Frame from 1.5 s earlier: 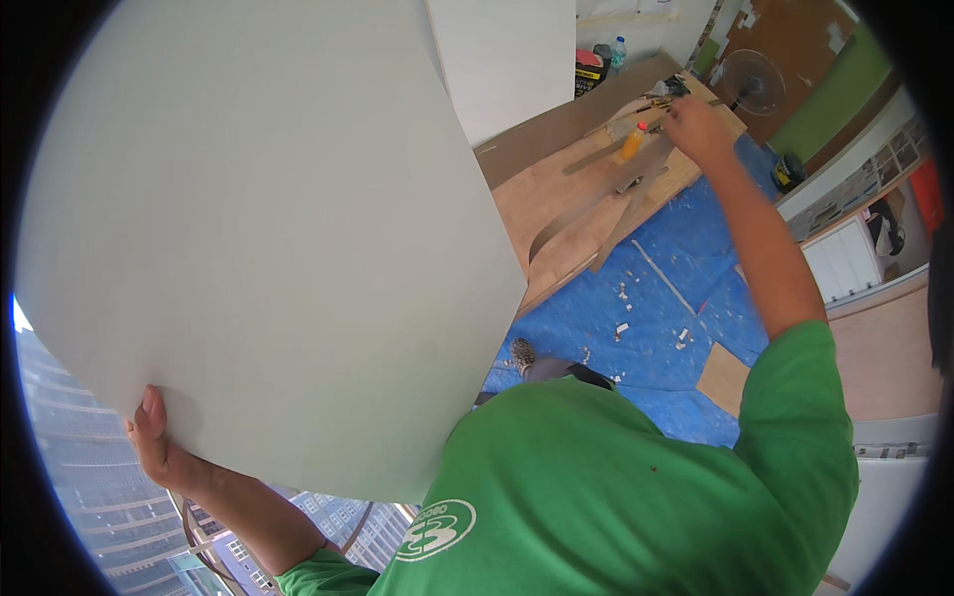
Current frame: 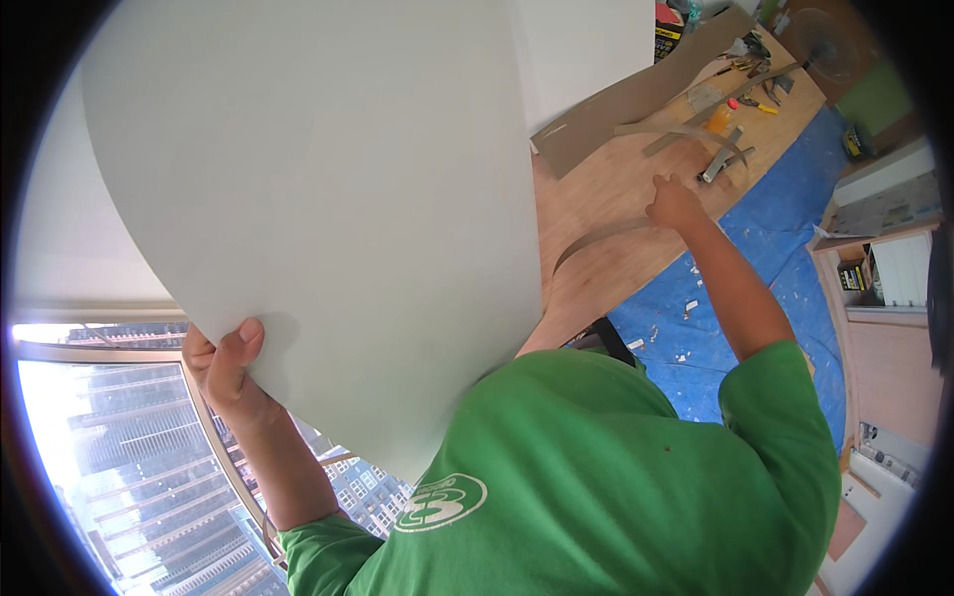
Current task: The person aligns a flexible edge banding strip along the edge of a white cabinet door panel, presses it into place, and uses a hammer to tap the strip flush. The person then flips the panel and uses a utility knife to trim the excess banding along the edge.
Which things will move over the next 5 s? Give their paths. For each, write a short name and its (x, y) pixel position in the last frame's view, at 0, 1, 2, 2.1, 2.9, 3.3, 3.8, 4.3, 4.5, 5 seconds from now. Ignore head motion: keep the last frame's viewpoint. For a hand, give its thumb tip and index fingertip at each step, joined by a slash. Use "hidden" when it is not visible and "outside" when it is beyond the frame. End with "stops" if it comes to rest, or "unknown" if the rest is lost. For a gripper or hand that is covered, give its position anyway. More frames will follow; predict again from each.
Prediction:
white and wood-grain cabinet door panel: (328, 209) (267, 212) (307, 272) (309, 270) (483, 440) (539, 457) (541, 471) (543, 460) (538, 443) (561, 401)
long flexible brown edge banding strip: (644, 222) (714, 260) stops
left hand: (238, 333)/(242, 300) (290, 350)/(271, 323) (321, 396)/(301, 376) (321, 397)/(301, 378) (518, 514)/outside (604, 581)/outside (611, 567)/(611, 569) (628, 553)/(608, 574) (625, 552)/(602, 552) (639, 553)/(634, 521)
right hand: (651, 204)/(658, 188) (500, 101)/(487, 106) (490, 204)/(475, 165) (490, 206)/(475, 166) (529, 333)/(527, 288) (599, 411)/(588, 385) (596, 389)/(568, 375) (568, 372)/(541, 357) (567, 374)/(541, 357) (581, 354)/(557, 321)

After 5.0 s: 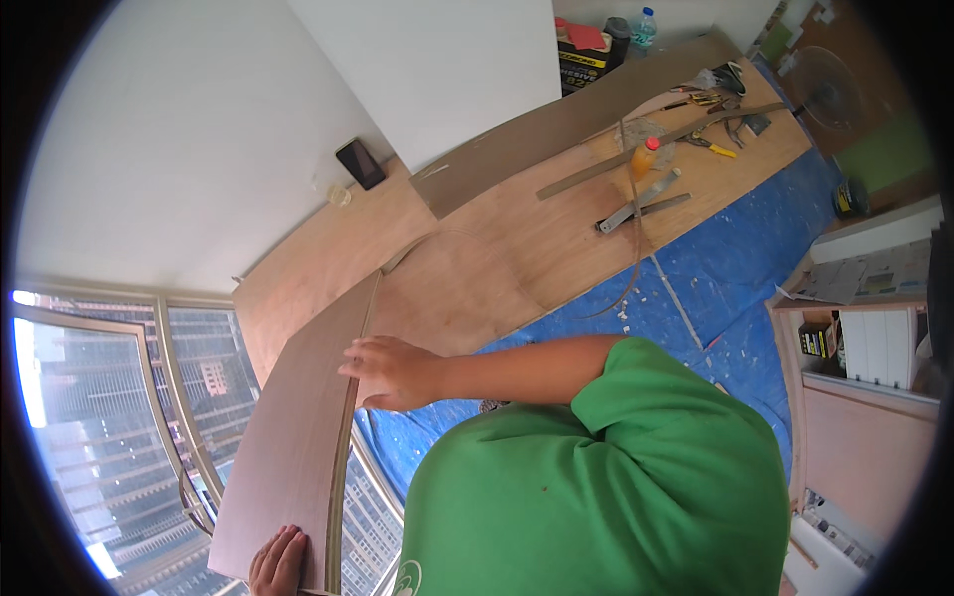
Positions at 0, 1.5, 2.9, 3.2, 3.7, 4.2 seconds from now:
white and wood-grain cabinet door panel: (298, 432) (327, 442) (325, 413) (321, 422) (317, 414) (315, 397)
left hand: (305, 560)/(299, 534) (329, 573)/(316, 536) outside/(333, 575) outside/(325, 577) (354, 595)/(324, 568) (329, 568)/(300, 540)
right hand: (371, 398)/(347, 367) (607, 357)/(616, 350) (689, 104)/(681, 93) (689, 104)/(680, 95) (689, 97)/(681, 89) (710, 51)/(705, 49)

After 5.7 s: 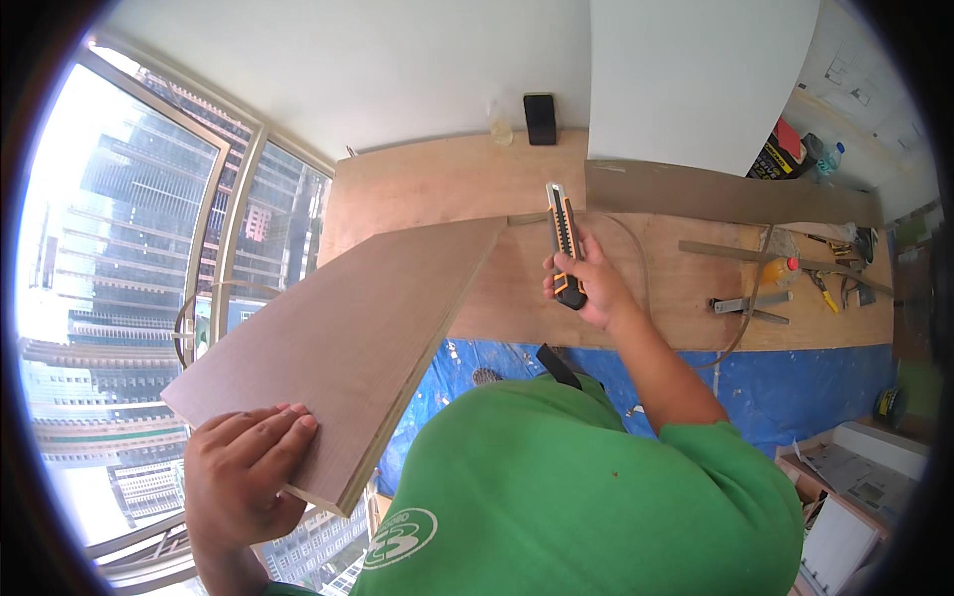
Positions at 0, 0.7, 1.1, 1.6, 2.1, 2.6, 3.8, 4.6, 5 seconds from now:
white and wood-grain cabinet door panel: (358, 343) (349, 336) (347, 332) (358, 325) (316, 344) (315, 351) (326, 349) (329, 323) (332, 315)
black and orange utility knife: (565, 246) (552, 219) (549, 209) (543, 236) (520, 252) (533, 275) (516, 253) stops
left hand: (295, 473)/(307, 425) (291, 473)/(306, 424) (292, 476)/(307, 426) (317, 483)/(343, 441) (310, 480)/(348, 427) (311, 479)/(381, 429) (323, 496)/(397, 445) (319, 465)/(385, 414) (319, 471)/(383, 415)
right hand: (559, 258)/(564, 225) (558, 232)/(551, 225) (559, 220)/(554, 227) (547, 255)/(545, 256) (511, 268)/(515, 272) (519, 291)/(523, 295) (514, 260)/(516, 262) stops

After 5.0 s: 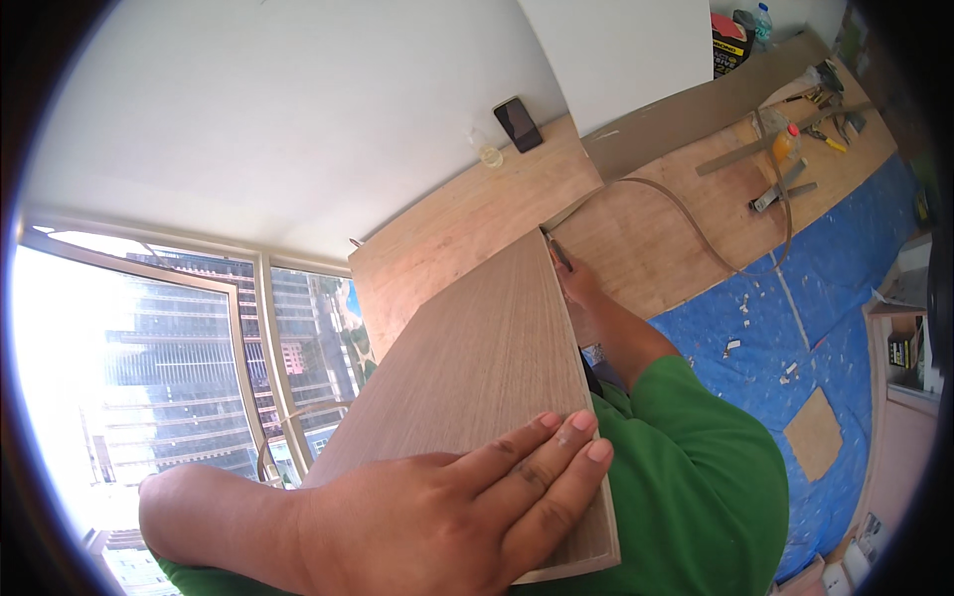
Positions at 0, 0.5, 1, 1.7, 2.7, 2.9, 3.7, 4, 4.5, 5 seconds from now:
white and wood-grain cabinet door panel: (470, 365) (472, 368) (474, 367) (472, 357) (469, 347) (466, 346) (457, 336) (458, 341) (460, 346) (466, 350)
left hand: (530, 549)/(597, 437) (534, 544)/(597, 440) (525, 542)/(591, 438) (548, 559)/(594, 433) (562, 565)/(595, 429) (547, 541)/(585, 425) (539, 534)/(585, 417) (534, 534)/(578, 421) (540, 528)/(585, 425) (545, 532)/(586, 434)
right hand: (559, 264)/(563, 266) (562, 265)/(566, 271) (564, 264)/(570, 275) (563, 270)/(565, 275) (558, 264)/(563, 269) (558, 266)/(563, 269) (560, 271)/(564, 274) (561, 275)/(566, 279) (566, 284)/(571, 289) (560, 265)/(565, 267)

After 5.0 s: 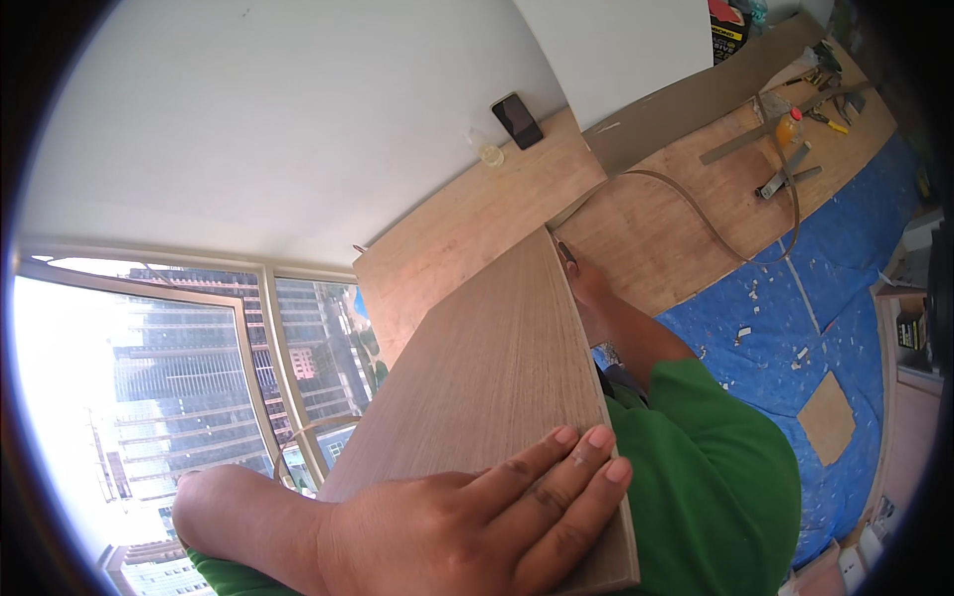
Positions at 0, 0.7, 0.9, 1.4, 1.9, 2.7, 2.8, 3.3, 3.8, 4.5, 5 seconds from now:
white and wood-grain cabinet door panel: (484, 372) (472, 371) (474, 377) (478, 378) (473, 377) (461, 386) (461, 387) (466, 382) stops
left hand: (571, 549)/(611, 454) (582, 569)/(611, 455) (584, 567)/(613, 450) (577, 565)/(615, 457) (582, 564)/(618, 459) outside/(603, 463) outside/(603, 462) outside/(611, 458) outside/(624, 461) outside/(612, 456) (588, 584)/(610, 455)

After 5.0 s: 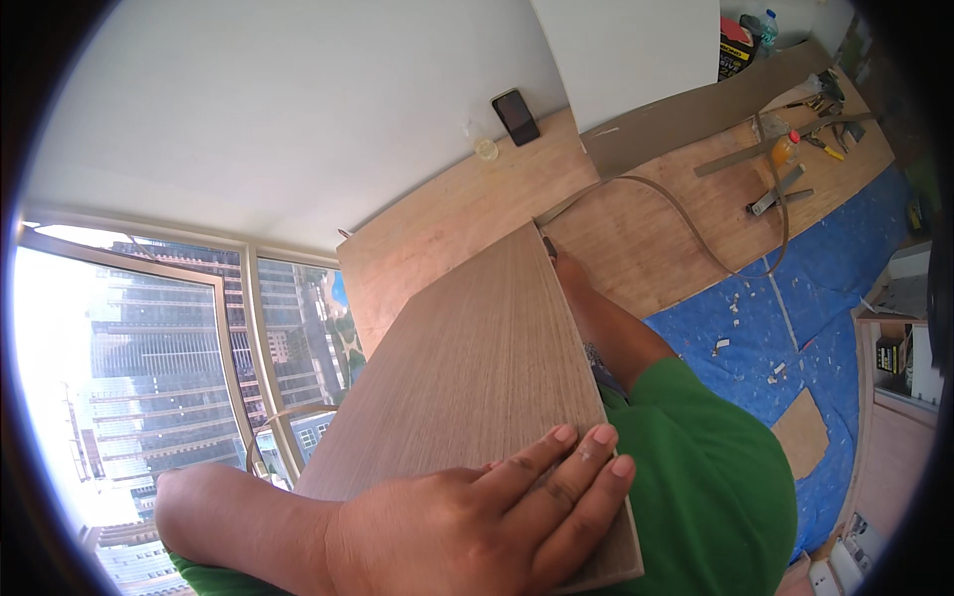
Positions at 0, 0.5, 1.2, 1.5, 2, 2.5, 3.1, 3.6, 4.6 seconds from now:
white and wood-grain cabinet door panel: (465, 367) (459, 365) (505, 342) (507, 343) (479, 357) (474, 358) (493, 340) (534, 346) (327, 184)
black and orange utility knife: (549, 247) (552, 260) (573, 265) (559, 257) (551, 252) (548, 250) (559, 262) (579, 240) (672, 199)
left hand: (586, 581)/(611, 452) (574, 560)/(607, 449) (493, 526)/(573, 387) (500, 539)/(584, 410) (536, 551)/(606, 438) (550, 541)/(620, 438) (554, 510)/(643, 406) (476, 506)/(566, 381) (190, 109)/(173, 85)
right hand: (550, 257)/(557, 261) (553, 274)/(560, 277) (573, 280)/(581, 283) (560, 270)/(564, 273) (553, 261)/(557, 265) (548, 264)/(552, 266) (557, 279)/(561, 281) (584, 265)/(596, 255) (678, 222)/(691, 209)

